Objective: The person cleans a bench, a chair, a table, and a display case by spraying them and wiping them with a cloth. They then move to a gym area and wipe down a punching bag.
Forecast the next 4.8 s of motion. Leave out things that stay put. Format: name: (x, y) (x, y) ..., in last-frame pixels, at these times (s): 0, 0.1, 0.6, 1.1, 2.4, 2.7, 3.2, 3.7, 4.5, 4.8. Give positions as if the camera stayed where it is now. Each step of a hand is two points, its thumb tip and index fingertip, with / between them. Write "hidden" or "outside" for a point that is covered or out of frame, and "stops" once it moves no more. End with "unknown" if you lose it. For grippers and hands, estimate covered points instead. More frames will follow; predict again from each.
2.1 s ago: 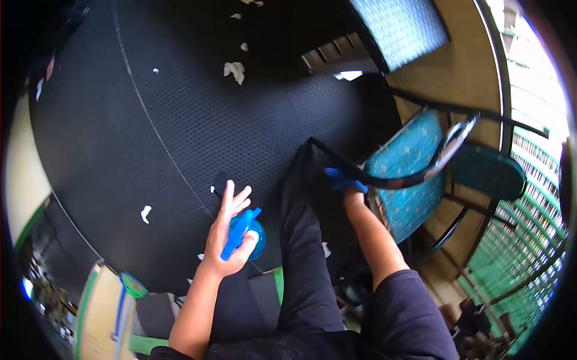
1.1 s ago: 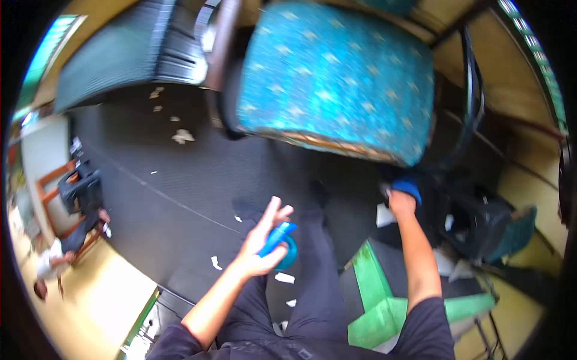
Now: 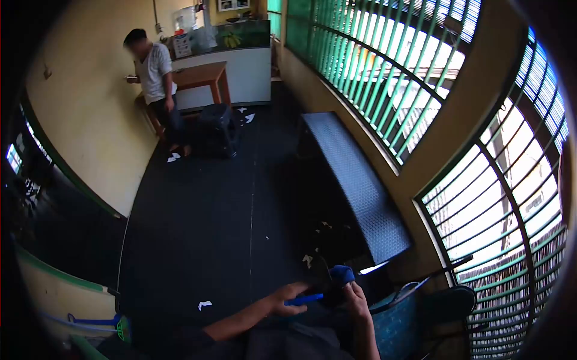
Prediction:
blue spray bottle: (303, 301) (288, 289) (257, 199) (231, 133) (176, 90) (170, 84) (166, 85) (176, 77) (187, 74) (187, 73)
blue and grey cloth: (337, 281) (321, 268) (289, 179) (261, 118) (199, 60) (197, 59) (182, 65) (178, 60) (199, 57) (203, 58)
left hand: (302, 308)/(317, 286) (289, 295)/(297, 275) (260, 197)/(263, 183) (230, 129)/(227, 125) (175, 88)/(172, 88) (168, 81)/(167, 82) (167, 82)/(166, 83) (180, 75)/(180, 74) (191, 72)/(191, 72) (190, 72)/(191, 71)
right hand: (340, 289)/(333, 286) (341, 265)/(332, 259) (283, 173)/(292, 161) (255, 124)/(260, 119) (195, 62)/(193, 60) (193, 61)/(191, 59) (182, 67)/(183, 65) (176, 64)/(181, 60) (200, 59)/(201, 57) (204, 59)/(205, 58)

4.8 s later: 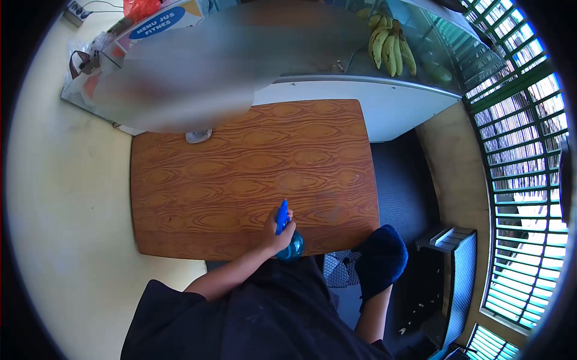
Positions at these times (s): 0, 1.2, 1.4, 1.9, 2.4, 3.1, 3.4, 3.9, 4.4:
blue spray bottle: (288, 238) (183, 273) (176, 271) (174, 268) (148, 283) (191, 251) (209, 249) (171, 252) (137, 256)
blue and grey cloth: (380, 261) (286, 264) (278, 270) (262, 253) (156, 236) (322, 227) (358, 226) (242, 207) (146, 215)
left hand: (293, 222)/(290, 214) (176, 259)/(172, 254) (171, 258)/(168, 253) (172, 257)/(168, 247) (143, 279)/(137, 270) (189, 243)/(184, 227) (206, 239)/(201, 224) (169, 245)/(165, 232) (134, 250)/(123, 238)
right hand: (377, 245)/(379, 242) (305, 322)/(304, 313) (289, 315)/(287, 303) (238, 261)/(238, 248) (152, 258)/(148, 245) (304, 232)/(326, 212) (360, 216)/(373, 213) (218, 206)/(232, 200) (132, 227)/(137, 218)

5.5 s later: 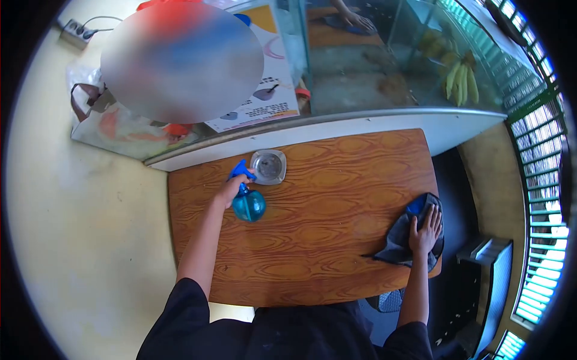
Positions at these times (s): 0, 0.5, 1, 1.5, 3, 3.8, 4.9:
blue spray bottle: (246, 196) (211, 256) (185, 285) (180, 282) (190, 284) (176, 279) (187, 283)
blue and grey cloth: (413, 232) (309, 210) (190, 203) (231, 187) (202, 168) (356, 207) (217, 241)
square metal ashtray: (268, 166) (221, 214) (182, 252) (187, 245) (196, 249) (187, 245) (189, 252)
left hand: (247, 180)/(253, 171) (200, 247)/(202, 227) (178, 284)/(174, 265) (172, 279)/(170, 255) (187, 282)/(190, 267) (170, 274)/(174, 252) (178, 279)/(179, 260)
right hand: (415, 218)/(434, 205) (286, 203)/(305, 178) (171, 214)/(169, 195) (214, 183)/(219, 158) (183, 177)/(192, 170) (351, 190)/(373, 173) (203, 266)/(200, 254)

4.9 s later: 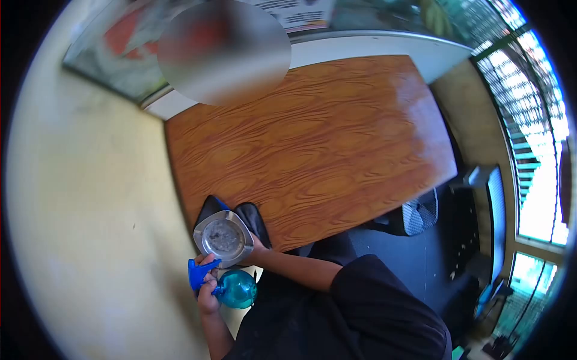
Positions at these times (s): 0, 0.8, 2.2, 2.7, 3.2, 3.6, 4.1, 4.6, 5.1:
blue spray bottle: (226, 285) (220, 298) (233, 253) (223, 252) (216, 53) (280, 3) (281, 15) (302, 29) (421, 44)
blue and grey cloth: (238, 219) (405, 180) (343, 232) (370, 228) (428, 178) (445, 181) (437, 195) (422, 225) (450, 191)
square metal ashtray: (224, 238) (238, 237) (241, 211) (222, 207) stops
left hand: (213, 284)/(204, 256) (204, 291)/(202, 254) (224, 240)/(224, 218) (219, 239)/(208, 217) (209, 21)/(199, 13) outside outside (303, 9)/(289, 4) (423, 29)/(417, 21)
right hand: (225, 256)/(216, 241) (402, 174)/(419, 171) (364, 227)/(357, 228) (398, 218)/(388, 223) (454, 179)/(446, 180) (463, 176)/(454, 176) (457, 196)/(448, 196) (453, 219)/(438, 213) (464, 196)/(458, 198)

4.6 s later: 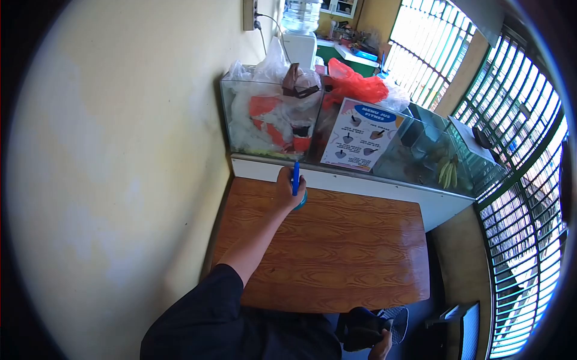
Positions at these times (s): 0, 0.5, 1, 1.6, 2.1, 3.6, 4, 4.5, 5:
blue spray bottle: (298, 191) (380, 199) (426, 203) (461, 216) (437, 227) (232, 241) (246, 242) (237, 245) (227, 251)
blue and grey cloth: (362, 328) (401, 307) (423, 306) (430, 320) (453, 276) (284, 167) (323, 120) (245, 96) (243, 147)
left hand: (302, 177)/(295, 173) (385, 186)/(380, 181) (430, 194)/(428, 189) (468, 211)/(468, 207) (441, 221)/(441, 202) (234, 235)/(219, 213) (251, 239)/(237, 211) (243, 243)/(228, 218) (231, 248)/(214, 224)
right hand: (390, 325)/(380, 321) (415, 311)/(409, 313) (439, 304)/(429, 303) (439, 323)/(432, 322) (451, 277)/(445, 278) (311, 152)/(302, 145) (309, 126)/(312, 108) (227, 115)/(232, 95) (233, 142)/(228, 135)

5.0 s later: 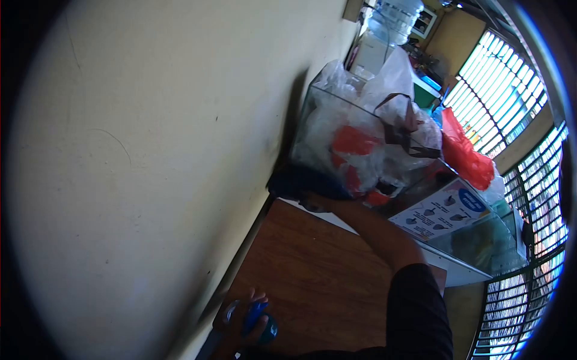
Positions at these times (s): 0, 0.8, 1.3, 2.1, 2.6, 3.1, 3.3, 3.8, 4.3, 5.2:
blue spray bottle: (261, 325) (282, 331) (298, 331) (341, 342) (344, 341) (373, 337) (376, 341) (392, 336) (406, 337) (398, 348)
blue and grey cloth: (307, 184) (323, 196) (373, 173) (442, 177) (405, 231) (462, 209) (418, 231) (466, 220) (497, 239) (456, 248)
left hand: (266, 319)/(251, 290) (287, 325)/(274, 297) (303, 324)/(292, 296) (345, 333)/(331, 308) (346, 333)/(335, 310) (376, 328)/(367, 306) (379, 332)/(368, 311) (396, 326)/(389, 305) (410, 329)/(407, 307) (400, 341)/(396, 320)
right hand: (296, 174)/(290, 160) (302, 192)/(293, 194) (365, 183)/(370, 164) (431, 198)/(441, 173) (406, 233)/(403, 220) (452, 216)/(464, 204) (420, 230)/(418, 223) (464, 230)/(468, 211) (491, 239)/(504, 233) (456, 250)/(456, 240)

